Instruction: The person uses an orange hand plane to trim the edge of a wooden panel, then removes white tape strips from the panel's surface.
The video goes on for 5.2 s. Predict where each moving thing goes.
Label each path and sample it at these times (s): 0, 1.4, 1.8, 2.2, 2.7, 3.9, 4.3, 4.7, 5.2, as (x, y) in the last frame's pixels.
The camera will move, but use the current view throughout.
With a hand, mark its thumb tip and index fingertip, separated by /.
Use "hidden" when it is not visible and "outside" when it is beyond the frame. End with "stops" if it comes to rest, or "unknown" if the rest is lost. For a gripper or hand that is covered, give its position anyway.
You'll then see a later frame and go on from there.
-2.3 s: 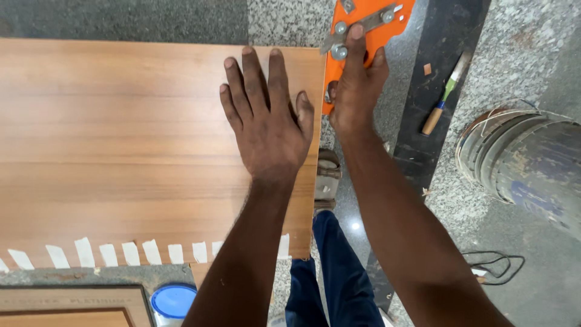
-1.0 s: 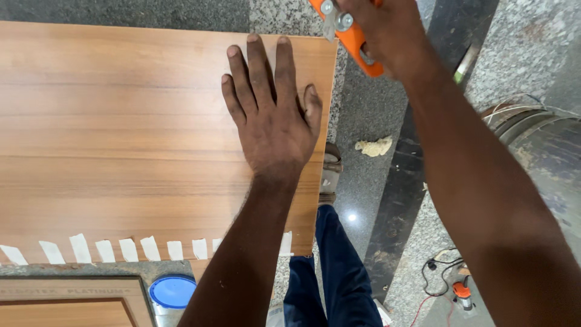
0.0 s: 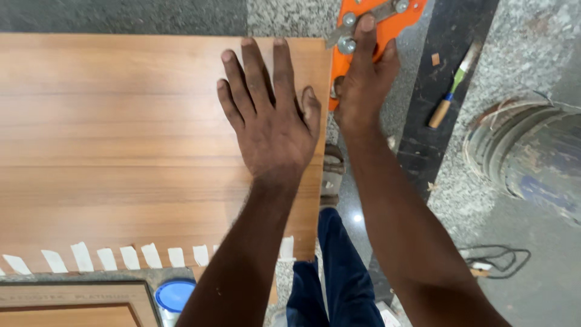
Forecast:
orange edge trimmer: (365, 32) (358, 59) (363, 88) (349, 176) (429, 39) (234, 314) (81, 200) (128, 265) (128, 265)
large wooden panel: (159, 150) (159, 150) (159, 150) (159, 150) (159, 150) (159, 150) (159, 150) (159, 150) (32, 199)
left hand: (306, 85)/(277, 40) (306, 87)/(277, 43) (301, 85)/(276, 44) (304, 87)/(280, 45) (305, 86)/(279, 46) (107, 309)/(121, 293) (46, 305)/(66, 285) outside outside
right hand: (370, 23)/(357, 35) (365, 59)/(354, 68) (359, 91)/(349, 94) (346, 169)/(338, 163) (457, 24)/(416, 42) (244, 292)/(237, 291) (118, 218)/(123, 198) (146, 252)/(142, 254) (138, 257)/(145, 240)

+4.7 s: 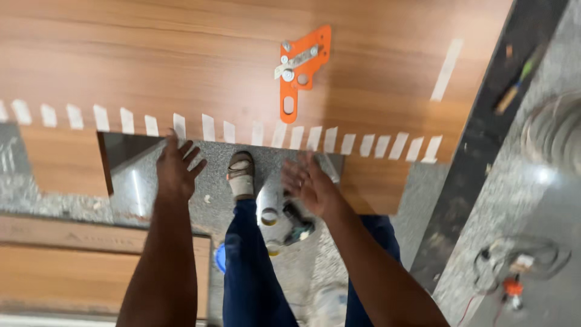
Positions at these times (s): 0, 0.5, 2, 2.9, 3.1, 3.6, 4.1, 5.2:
large wooden panel: (236, 64) (230, 102) (290, 164) (311, 165) (321, 153) stops
white tape strip: (433, 147) (433, 147) (433, 147) (433, 147) (433, 147) (433, 147) hidden (405, 227)
left hand: (172, 133)/(179, 135) (147, 127)/(157, 118) (313, 238)/(309, 235) (403, 201)/(411, 182) (403, 200)/(411, 181) (420, 220)/(435, 216) (420, 229)/(438, 222) (402, 245)/(404, 241)
right hand: (313, 155)/(298, 163) (320, 151)/(320, 142) (434, 228)/(438, 221) (431, 236)/(437, 233) (423, 266)/(429, 261) (406, 245)/(410, 249) (416, 238)/(415, 224) (417, 219)/(409, 215)

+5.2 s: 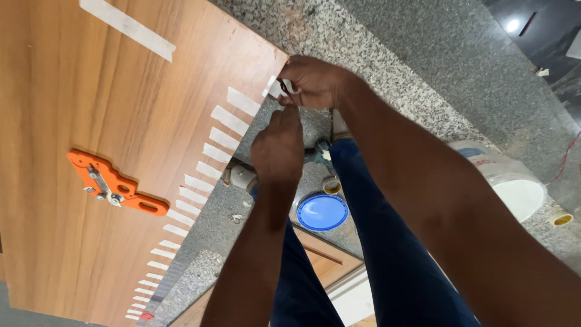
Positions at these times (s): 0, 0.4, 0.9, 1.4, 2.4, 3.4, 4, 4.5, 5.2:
white tape strip: (285, 89) (288, 99) (283, 90) (292, 144) hidden hidden hidden hidden hidden
white tape strip: (243, 101) (243, 101) (243, 101) (252, 119) (292, 97) hidden hidden hidden hidden
white tape strip: (230, 120) (230, 120) (230, 120) (230, 120) (230, 120) (224, 140) hidden hidden hidden
white tape strip: (224, 139) (224, 139) (224, 139) (224, 139) (224, 139) (224, 139) (224, 139) (225, 143) (249, 148)
left hand: (291, 118)/(289, 110) (292, 116)/(290, 112) (224, 101)/(222, 84) (255, 120)/(244, 110) (204, 136)/(203, 112) (217, 154)/(211, 141) (200, 153)/(196, 132) (204, 142)/(194, 124) (257, 176)/(252, 172)
right hand: (267, 73)/(264, 78) (277, 87)/(274, 91) (286, 74)/(276, 73) (286, 97)/(287, 128) (291, 98)/(283, 92) (255, 113)/(259, 115) (252, 134)/(253, 135) (286, 161)/(281, 162) (255, 145)/(252, 154)

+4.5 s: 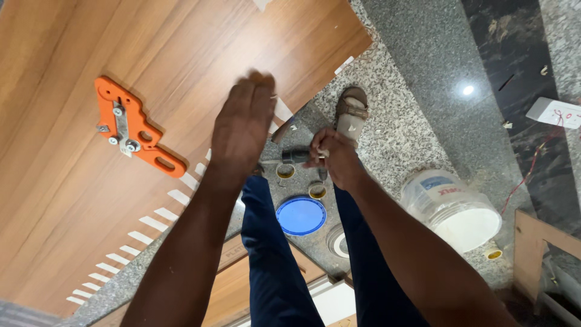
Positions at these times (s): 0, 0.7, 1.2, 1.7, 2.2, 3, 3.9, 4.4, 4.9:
large wooden panel: (136, 118) (136, 118) (136, 118) (136, 118) (136, 118) (136, 118) (153, 134) (158, 133) (180, 138)
white tape strip: (282, 110) (293, 123) hidden hidden hidden hidden hidden hidden hidden
white tape strip: (272, 127) (272, 127) (272, 127) (267, 126) (288, 127) hidden hidden hidden hidden
left hand: (270, 101)/(270, 79) (310, 149)/(306, 144) (254, 120)/(253, 100) (252, 126)/(255, 103) (296, 158)/(290, 154) (239, 146)/(235, 132) (231, 155)/(241, 145) (234, 168)/(255, 163) (112, 265)/(141, 243)
right hand: (319, 146)/(315, 146) (304, 120)/(295, 130) (278, 97)/(275, 101) (278, 103)/(279, 105) (300, 125)/(290, 125) (280, 111)/(277, 101) (285, 139)/(282, 140) (288, 125)/(288, 109) (313, 185)/(324, 196)

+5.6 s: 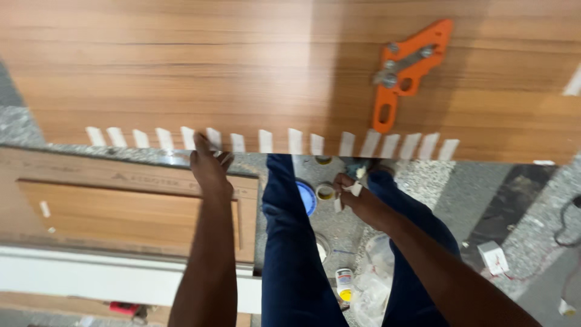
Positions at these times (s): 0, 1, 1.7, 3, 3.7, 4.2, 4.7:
large wooden panel: (295, 77) (365, 65) (355, 58) stops
left hand: (203, 141)/(210, 141) (445, 148)/(457, 140) (438, 141)/(462, 134) (441, 140)/(457, 132) (448, 139)/(452, 137) (447, 145)/(463, 137) (449, 141)/(468, 136)
right hand: (336, 197)/(337, 194) (394, 221)/(399, 217) (415, 237)/(417, 231) (492, 277)/(487, 287) outside/(548, 242) (566, 311)/outside (435, 232)/(438, 235)

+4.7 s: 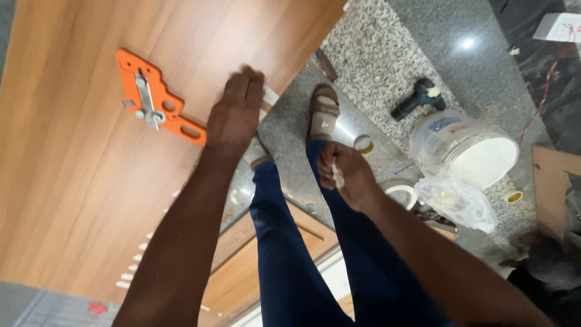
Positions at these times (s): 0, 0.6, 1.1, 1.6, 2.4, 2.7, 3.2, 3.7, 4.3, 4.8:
large wooden panel: (136, 118) (136, 118) (136, 118) (136, 118) (136, 118) (136, 118) (157, 124) (158, 133) (168, 137) (167, 147)
white tape strip: (270, 95) (270, 95) (262, 101) (269, 105) (301, 131) hidden hidden hidden hidden hidden
left hand: (252, 96)/(256, 76) (310, 128)/(305, 126) (258, 101)/(258, 100) (254, 97)/(253, 82) (302, 143)/(300, 135) (273, 131)/(277, 123) (237, 115)/(250, 87) (243, 95)/(251, 80) (247, 97)/(255, 86) (253, 96)/(260, 86)
right hand: (331, 165)/(331, 166) (303, 112)/(280, 120) (296, 107)/(290, 107) (301, 116)/(288, 112) (298, 122)/(294, 123) (308, 109)/(308, 112) (335, 117)/(343, 114) (323, 99)/(322, 105) (286, 87)/(285, 96) (285, 88)/(286, 102)

